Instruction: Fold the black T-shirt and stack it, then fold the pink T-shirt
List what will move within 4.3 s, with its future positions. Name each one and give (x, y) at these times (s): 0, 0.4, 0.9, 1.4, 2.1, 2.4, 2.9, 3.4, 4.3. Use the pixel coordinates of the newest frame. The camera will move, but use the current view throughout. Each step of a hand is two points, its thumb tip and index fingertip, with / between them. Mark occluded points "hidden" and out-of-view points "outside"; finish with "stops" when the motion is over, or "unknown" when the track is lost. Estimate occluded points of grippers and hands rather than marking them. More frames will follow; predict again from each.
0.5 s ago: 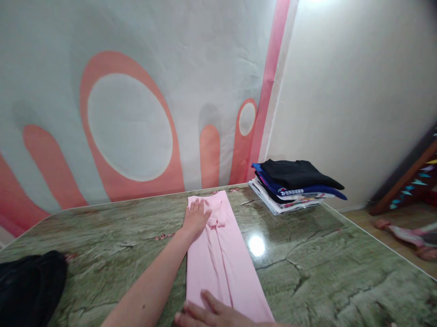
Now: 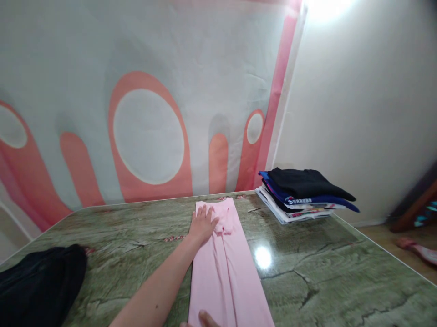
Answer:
pink T-shirt: (224, 263) (225, 263) (223, 266) (225, 275) (229, 293) (230, 289) (226, 270) stops
left hand: (217, 218)/(212, 208) (210, 213)/(203, 203) (202, 215)/(201, 205) (205, 219)/(203, 209) (226, 262)/(215, 238) (221, 281)/(215, 251) (212, 221)/(213, 210) (210, 210)/(212, 206) (206, 215)/(204, 205)

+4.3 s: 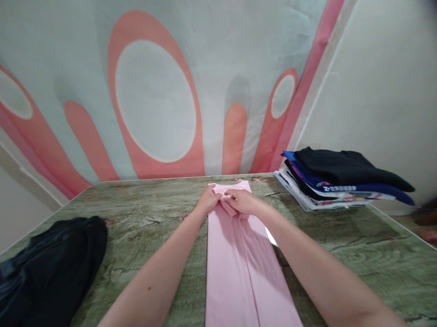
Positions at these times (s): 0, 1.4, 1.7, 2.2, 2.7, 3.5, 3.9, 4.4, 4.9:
left hand: (219, 195)/(217, 185) (215, 196)/(220, 187) (215, 197)/(221, 190) (222, 203)/(228, 200) (212, 222)/(218, 223) (215, 230)/(220, 231) (215, 230)/(217, 231) (216, 230)/(226, 226) (217, 229)/(225, 227)
right hand: (227, 200)/(225, 197) (229, 220)/(223, 216) (230, 218)/(228, 221) (229, 218)/(228, 218) (229, 217)/(231, 214) (230, 214)/(229, 210) (230, 214)/(230, 211) (237, 216)/(237, 214) (232, 218)/(236, 215)

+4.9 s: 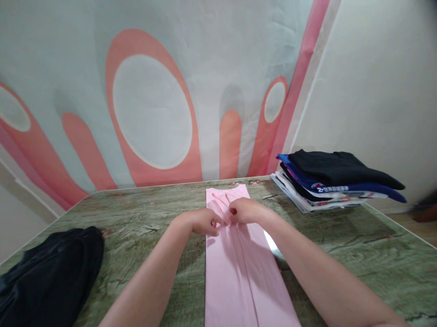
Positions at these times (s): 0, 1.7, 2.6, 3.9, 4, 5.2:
pink T-shirt: (240, 257) (236, 246) (237, 252) (237, 252) stops
left hand: (216, 235)/(224, 232) (222, 194)/(220, 197) (217, 219)/(223, 220) (223, 196)/(223, 198) (223, 196)/(223, 197) (221, 204)/(223, 204)
right hand: (230, 222)/(235, 219) (227, 224)/(221, 216) (233, 227)/(232, 225) (231, 225)/(231, 225) (231, 225)/(231, 226) (236, 225)/(229, 222)

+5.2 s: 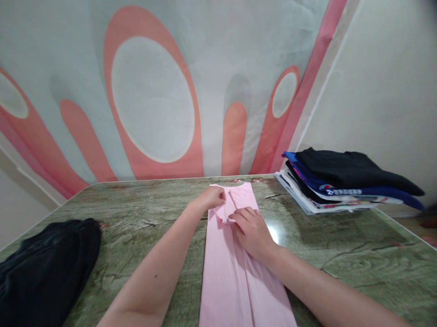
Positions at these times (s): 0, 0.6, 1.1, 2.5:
left hand: (222, 202)/(224, 202) (224, 201)/(225, 201) (223, 220)/(224, 217) (226, 197)/(226, 195)
right hand: (236, 225)/(230, 221) (235, 229)/(230, 230) (251, 214)/(245, 214) (237, 232)/(228, 228)

